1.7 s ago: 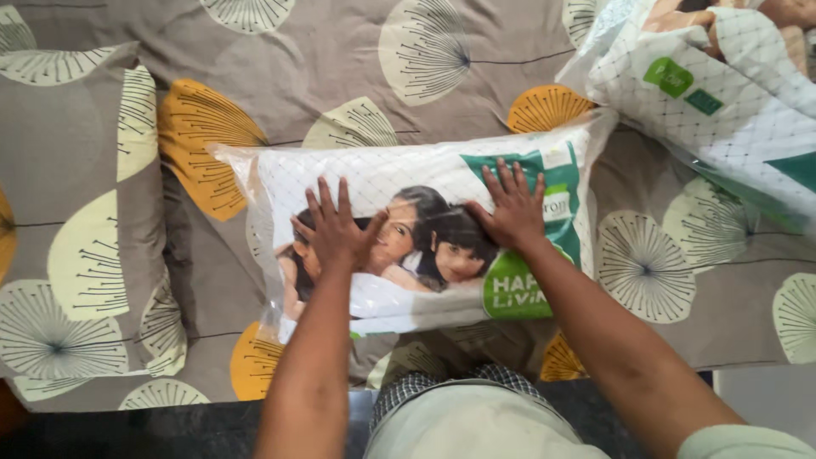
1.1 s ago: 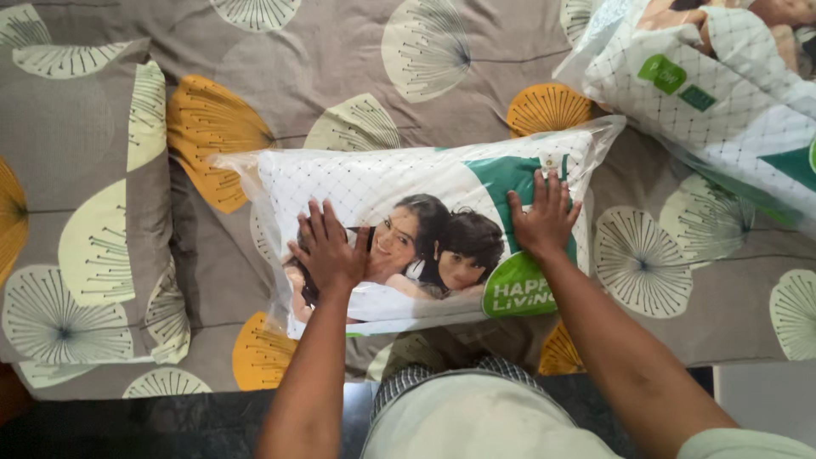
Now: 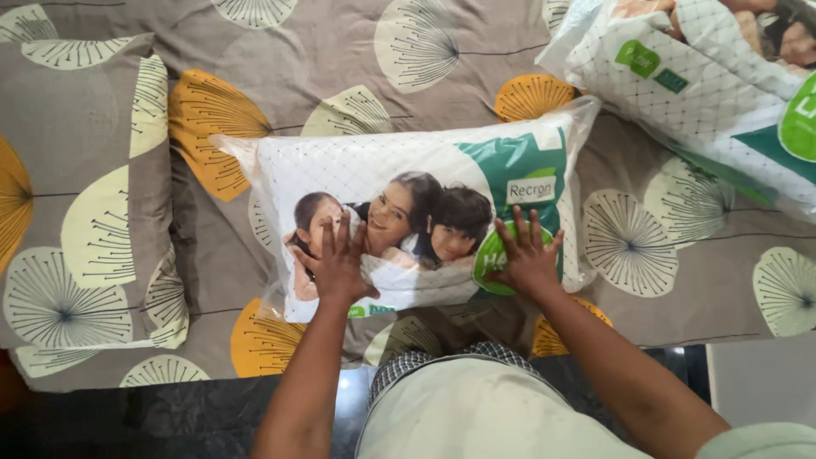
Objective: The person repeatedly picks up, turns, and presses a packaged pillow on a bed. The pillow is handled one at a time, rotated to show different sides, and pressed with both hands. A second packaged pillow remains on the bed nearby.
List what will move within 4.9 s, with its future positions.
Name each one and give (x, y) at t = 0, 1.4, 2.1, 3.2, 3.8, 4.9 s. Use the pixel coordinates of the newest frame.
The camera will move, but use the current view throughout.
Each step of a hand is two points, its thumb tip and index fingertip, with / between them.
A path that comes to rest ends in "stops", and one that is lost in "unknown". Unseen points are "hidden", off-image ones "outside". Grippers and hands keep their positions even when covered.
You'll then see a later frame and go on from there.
white pillow in printed plastic packaging: (416, 219) (420, 217) (444, 160) (491, 38) (469, 27) (435, 21)
left hand: (377, 298)/(364, 221) (311, 250)/(306, 257) (327, 176)/(346, 171) (345, 25)/outside outside outside
right hand: (485, 282)/(498, 220) (511, 249)/(534, 204) (571, 140)/(550, 80) outside outside outside

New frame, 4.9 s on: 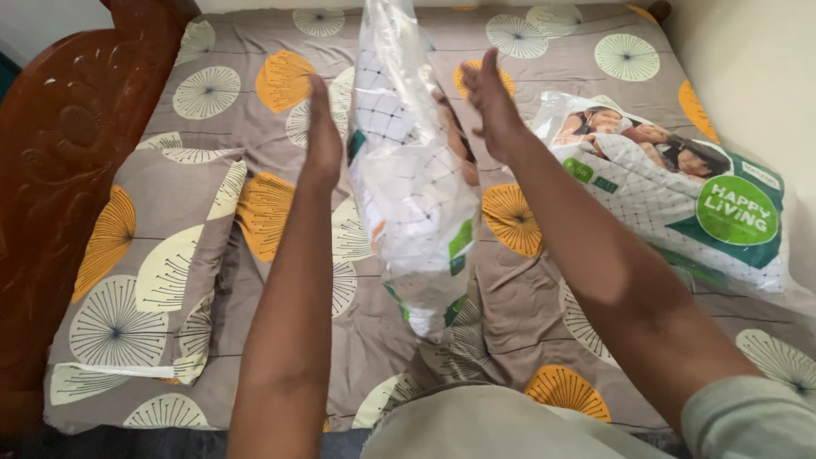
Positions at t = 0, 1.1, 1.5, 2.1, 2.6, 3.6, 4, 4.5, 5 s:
white pillow in printed plastic packaging: (411, 179) (422, 177) (418, 181) (408, 176) (411, 176) (401, 197) (409, 192) (427, 230) (438, 233)
left hand: (314, 90)/(317, 87) (358, 70)/(383, 71) (336, 98)/(340, 84) (354, 162)/(344, 138) (379, 165)/(349, 143) (363, 180)/(382, 175) (373, 198)/(380, 183) (398, 220)/(394, 214) (414, 218)/(446, 221)
right hand: (490, 61)/(462, 70) (449, 58)/(429, 59) (463, 69)/(442, 57) (485, 129)/(472, 111) (437, 157)/(453, 116) (454, 176)/(451, 162) (460, 183)/(451, 170) (449, 206)/(445, 203) (457, 210)/(450, 212)

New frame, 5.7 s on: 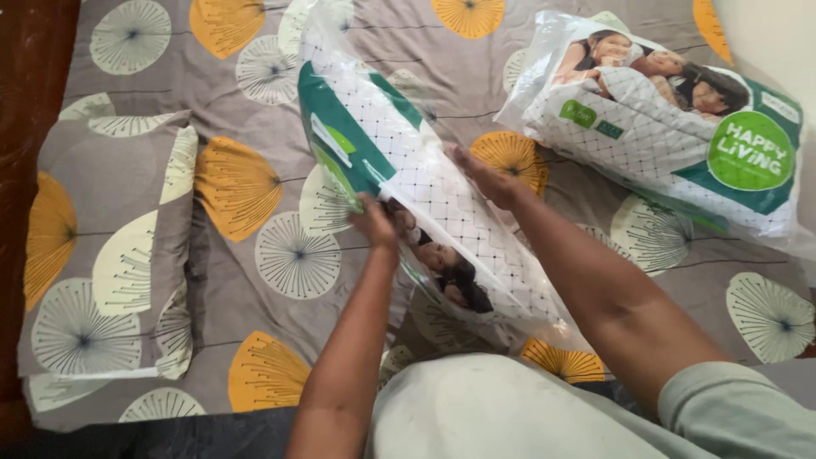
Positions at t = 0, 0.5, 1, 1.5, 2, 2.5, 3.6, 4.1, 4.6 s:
white pillow in printed plastic packaging: (427, 210) (424, 210) (423, 213) (408, 212) (409, 213) (411, 214) (414, 214) (400, 209) (397, 202)
left hand: (359, 194)/(356, 213) (361, 176)/(354, 188) (350, 158)/(342, 166) (333, 159)/(327, 165) (293, 143)/(284, 153) (278, 123)/(280, 125) (318, 169)/(316, 176) (334, 153)/(320, 160) (320, 186)/(334, 187)
right hand: (454, 148)/(446, 152) (438, 138)/(439, 138) (416, 142)/(416, 147) (389, 131)/(395, 132) (384, 96)/(376, 101) (359, 70)/(362, 74) (376, 115)/(384, 116) (387, 138)/(397, 136) (414, 140)/(411, 148)

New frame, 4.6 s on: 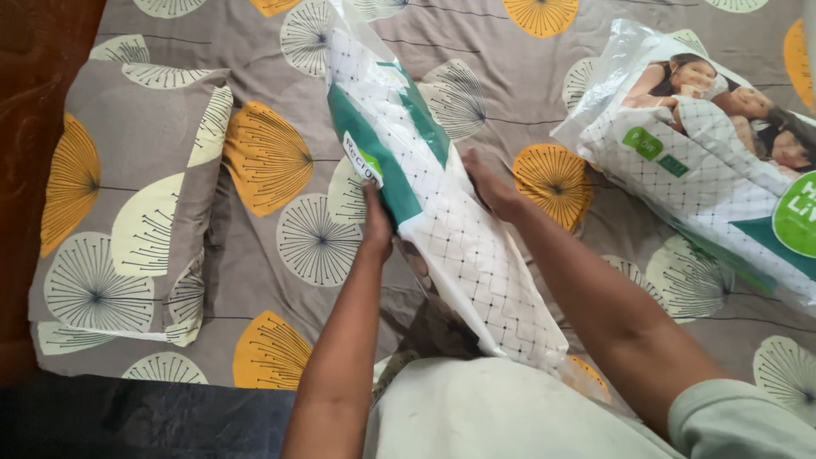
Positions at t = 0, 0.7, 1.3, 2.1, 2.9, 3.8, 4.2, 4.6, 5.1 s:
white pillow in printed plastic packaging: (440, 210) (450, 220) (451, 221) (443, 208) (443, 225) (438, 238) (431, 231) (457, 316) (441, 322)
left hand: (363, 184)/(373, 182) (399, 172)/(376, 176) (455, 172)/(415, 134) (441, 176)/(361, 159) (399, 191)/(392, 181) (426, 174)/(399, 121) (365, 160)/(357, 134) (371, 278)/(351, 248) (388, 269)/(365, 255)
right hand: (472, 150)/(463, 155) (466, 156)/(466, 172) (465, 197)/(478, 170) (478, 229)/(484, 204) (481, 254)/(506, 193) (452, 276)/(469, 217) (478, 288)/(465, 274) (564, 320)/(543, 298) (476, 281)/(477, 267)

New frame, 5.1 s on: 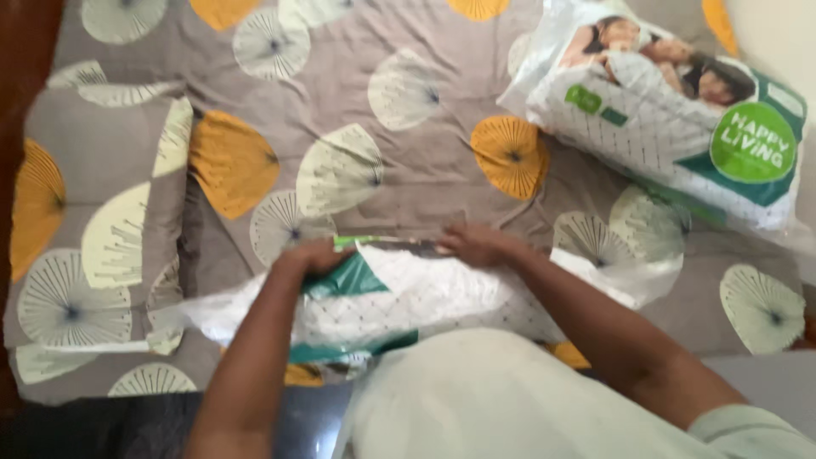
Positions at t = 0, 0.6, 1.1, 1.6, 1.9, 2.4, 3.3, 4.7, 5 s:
white pillow in printed plastic packaging: (414, 293) (415, 290) (412, 289) (416, 294) (416, 291) (423, 296) (434, 300) (441, 290) (433, 286)
left hand: (357, 248)/(336, 240) (393, 259)/(377, 241) (382, 244)/(364, 244) (380, 258)/(356, 241) (384, 259)/(359, 241) (382, 246)/(357, 248) (312, 266)/(307, 279) (392, 252)/(361, 230) (356, 249)/(325, 234)
right hand: (440, 247)/(442, 236) (429, 258)/(431, 242) (448, 254)/(436, 246) (425, 239)/(423, 222) (434, 257)/(438, 241) (451, 239)/(458, 241) (532, 248)/(518, 254) (415, 255)/(418, 237) (465, 237)/(475, 219)

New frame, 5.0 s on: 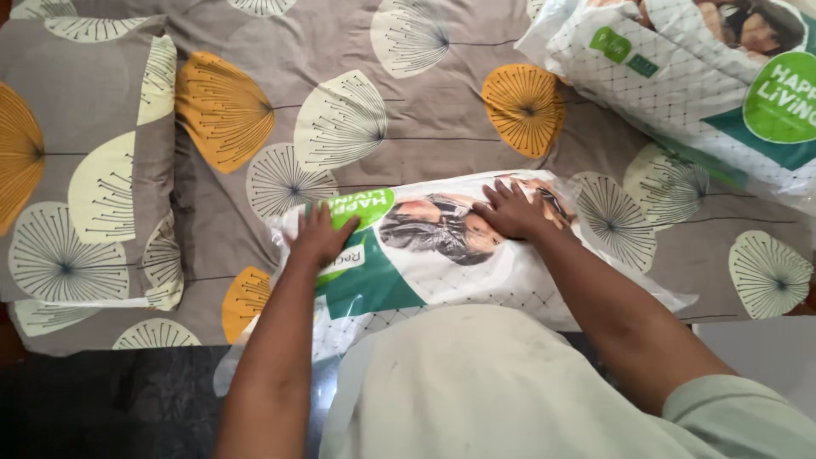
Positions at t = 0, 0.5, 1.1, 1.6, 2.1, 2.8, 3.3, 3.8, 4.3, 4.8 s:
white pillow in printed plastic packaging: (440, 259) (434, 261) (435, 263) (440, 261) (439, 257) (447, 257) (440, 260) (445, 254) (402, 167) (383, 197)
left hand: (358, 221)/(322, 202) (362, 230)/(326, 211) (387, 206)/(353, 176) (372, 228)/(338, 207) (376, 211)/(343, 189) (390, 205)/(355, 180) (350, 223)/(317, 205) (306, 239)/(317, 244) (215, 181)/(236, 161) (216, 227)/(242, 203)
right hand: (476, 207)/(486, 186) (464, 210)/(468, 193) (453, 219)/(464, 194) (498, 203)/(509, 182) (464, 221)/(463, 200) (409, 247)/(410, 215) (477, 208)/(484, 183) (536, 196)/(548, 216) (606, 143)/(571, 149) (430, 141)/(457, 76)

